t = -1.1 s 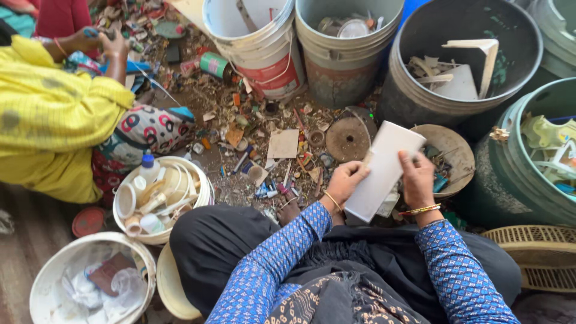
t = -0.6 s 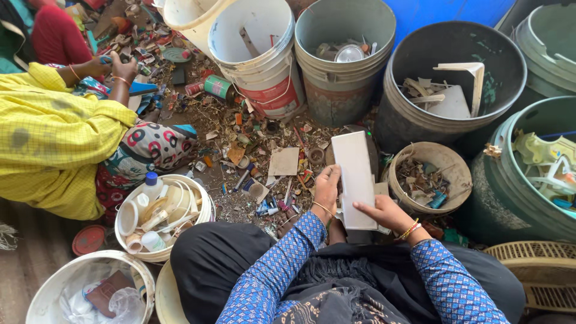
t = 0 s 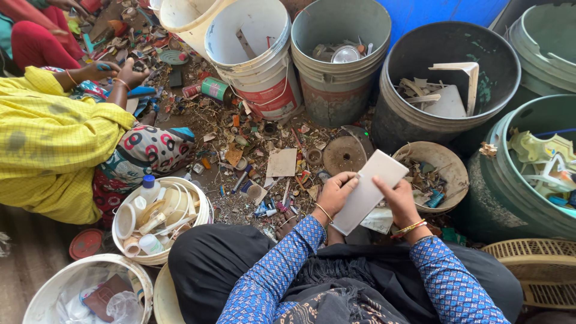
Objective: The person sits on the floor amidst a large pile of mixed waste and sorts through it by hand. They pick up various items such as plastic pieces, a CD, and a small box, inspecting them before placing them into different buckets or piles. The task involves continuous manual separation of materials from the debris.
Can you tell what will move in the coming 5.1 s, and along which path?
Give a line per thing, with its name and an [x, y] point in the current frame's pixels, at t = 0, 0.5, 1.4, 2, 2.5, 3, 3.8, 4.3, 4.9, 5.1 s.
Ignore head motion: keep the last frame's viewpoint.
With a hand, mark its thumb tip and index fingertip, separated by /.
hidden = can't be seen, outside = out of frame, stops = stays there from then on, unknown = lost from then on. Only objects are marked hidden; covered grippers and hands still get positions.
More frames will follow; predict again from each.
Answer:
flat white rectangular plastic panel: [369, 192] [367, 199] [369, 204] [372, 203] [374, 210] [389, 217] [359, 188] [397, 175] [370, 200] [375, 193]
left hand: [355, 180]/[358, 177] [360, 184]/[364, 186] [360, 185]/[364, 191] [363, 188]/[368, 189] [378, 200]/[372, 197] [392, 223]/[386, 215] [356, 191]/[348, 186] [326, 171]/[326, 167] [361, 204]/[366, 195] [361, 200]/[358, 192]
right hand: [375, 180]/[373, 179] [384, 176]/[378, 177] [383, 181]/[383, 181] [389, 178]/[384, 179] [409, 171]/[390, 175] [420, 173]/[399, 189] [371, 185]/[370, 185] [421, 181]/[429, 183] [406, 192]/[397, 188] [418, 183]/[400, 183]

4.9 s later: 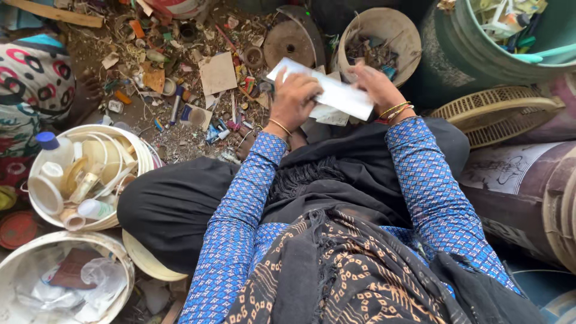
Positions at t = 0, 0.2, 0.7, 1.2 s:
left hand: [314, 96]/[318, 84] [312, 91]/[307, 83] [318, 83]/[317, 82] [306, 81]/[307, 83]
right hand: [359, 71]/[348, 67] [373, 56]/[353, 59] [340, 73]/[338, 69] [326, 77]/[334, 81]

